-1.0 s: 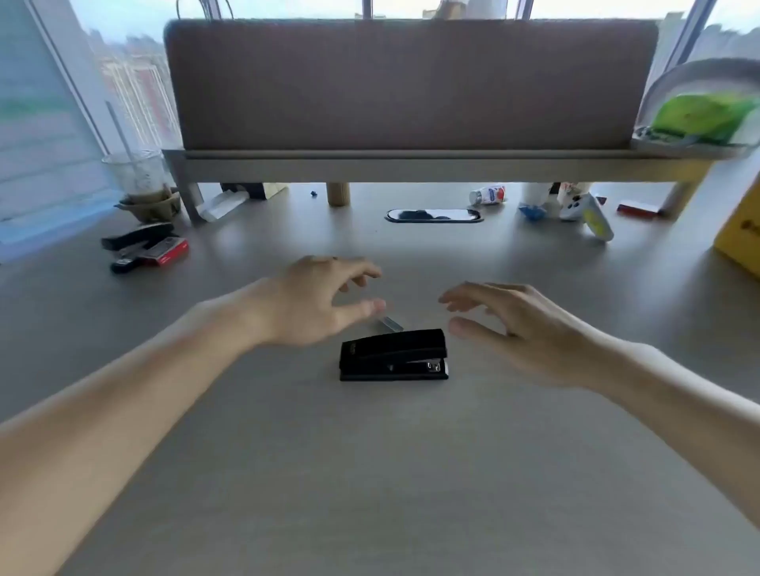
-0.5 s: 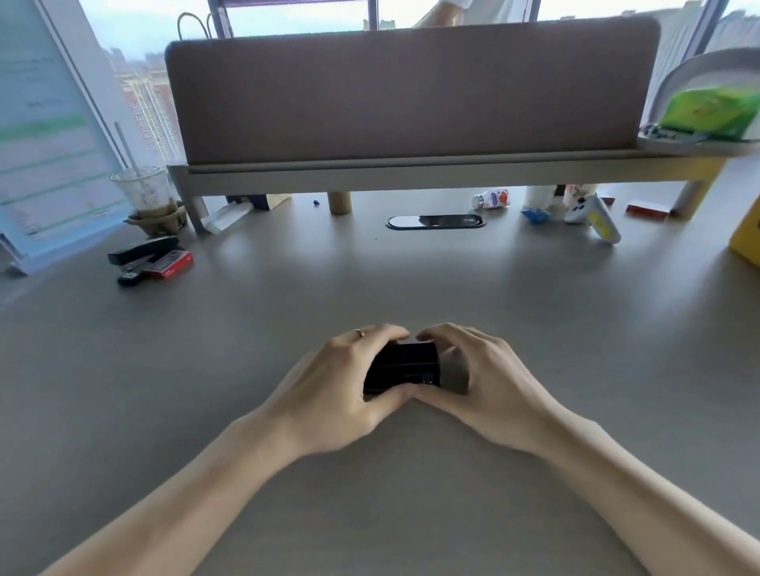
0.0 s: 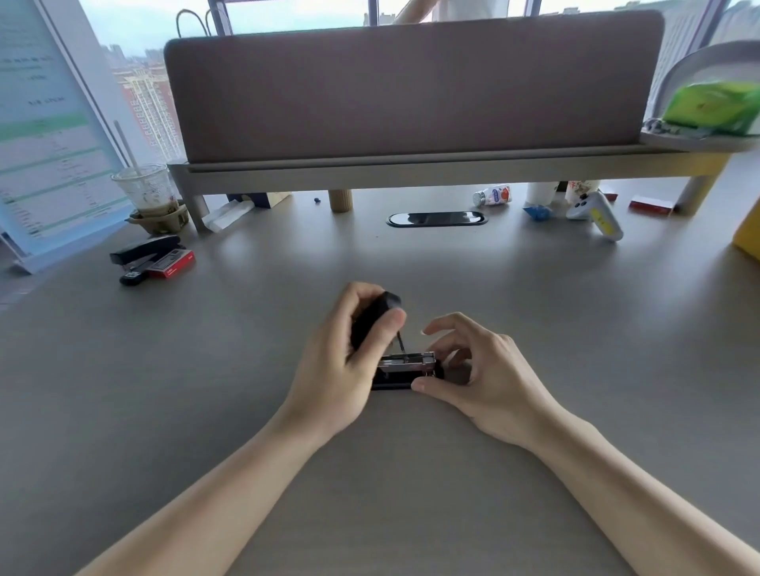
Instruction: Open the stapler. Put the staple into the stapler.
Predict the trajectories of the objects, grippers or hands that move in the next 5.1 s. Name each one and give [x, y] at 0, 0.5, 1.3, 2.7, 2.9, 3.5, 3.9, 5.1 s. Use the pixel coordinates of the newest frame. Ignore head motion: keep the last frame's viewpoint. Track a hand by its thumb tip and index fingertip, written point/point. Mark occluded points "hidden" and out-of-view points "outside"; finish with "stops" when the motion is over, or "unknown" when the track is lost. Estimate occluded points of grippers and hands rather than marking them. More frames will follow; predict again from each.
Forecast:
black stapler: [394, 362] [371, 361] [369, 365] [378, 367] [378, 367] [378, 367] [378, 367] [394, 368]
small silver staple strip: [386, 334] [386, 334] [386, 334] [406, 313] [404, 315] [409, 311] [407, 310] [397, 356]
left hand: [397, 312]/[393, 315] [272, 295]/[297, 305] [339, 370]/[344, 354] [401, 317]/[400, 305] [398, 324]/[397, 305] [408, 313]/[399, 311] [399, 321]/[400, 312] [385, 370]/[376, 358]
right hand: [415, 385]/[425, 336] [416, 381]/[424, 343] [420, 378]/[425, 352] [407, 304]/[414, 315] [405, 304]/[410, 317] [406, 318]/[411, 318] [409, 319]/[413, 315] [421, 369]/[425, 358]

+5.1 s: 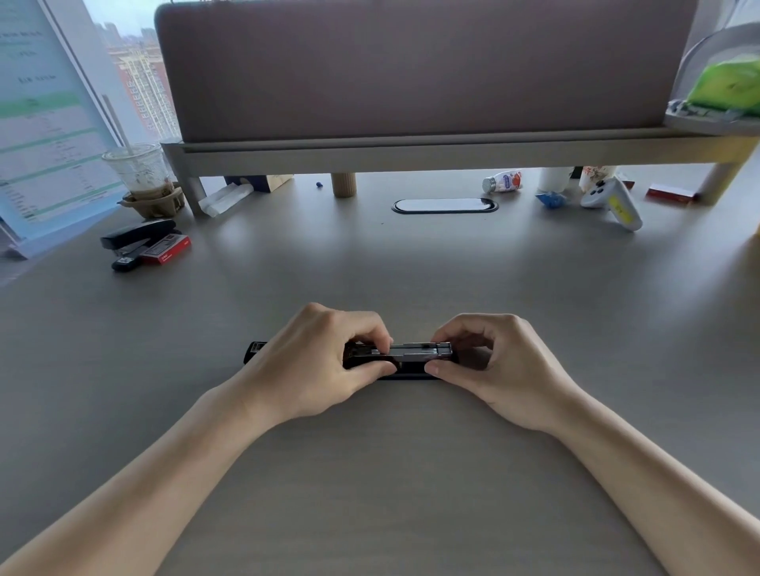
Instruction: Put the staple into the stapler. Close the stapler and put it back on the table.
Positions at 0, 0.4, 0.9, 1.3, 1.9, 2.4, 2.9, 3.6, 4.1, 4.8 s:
black stapler: [401, 362] [408, 362] [376, 359] [376, 357] [415, 350] [434, 350] [435, 351] [386, 321] [356, 248] [364, 212]
left hand: [393, 365]/[384, 352] [404, 363]/[402, 350] [322, 380]/[328, 348] [314, 357]/[324, 330] [444, 337]/[424, 340] [435, 290]/[394, 350] [441, 293]/[402, 356] [382, 335]/[359, 316] [354, 257]/[337, 244] [361, 218]/[347, 210]
right hand: [431, 365]/[436, 353] [430, 365]/[435, 354] [434, 366]/[437, 354] [435, 365]/[437, 361] [434, 365]/[440, 358] [433, 367]/[441, 319] [433, 366]/[438, 323] [422, 377]/[434, 300] [413, 345]/[410, 300] [407, 325]/[401, 286]

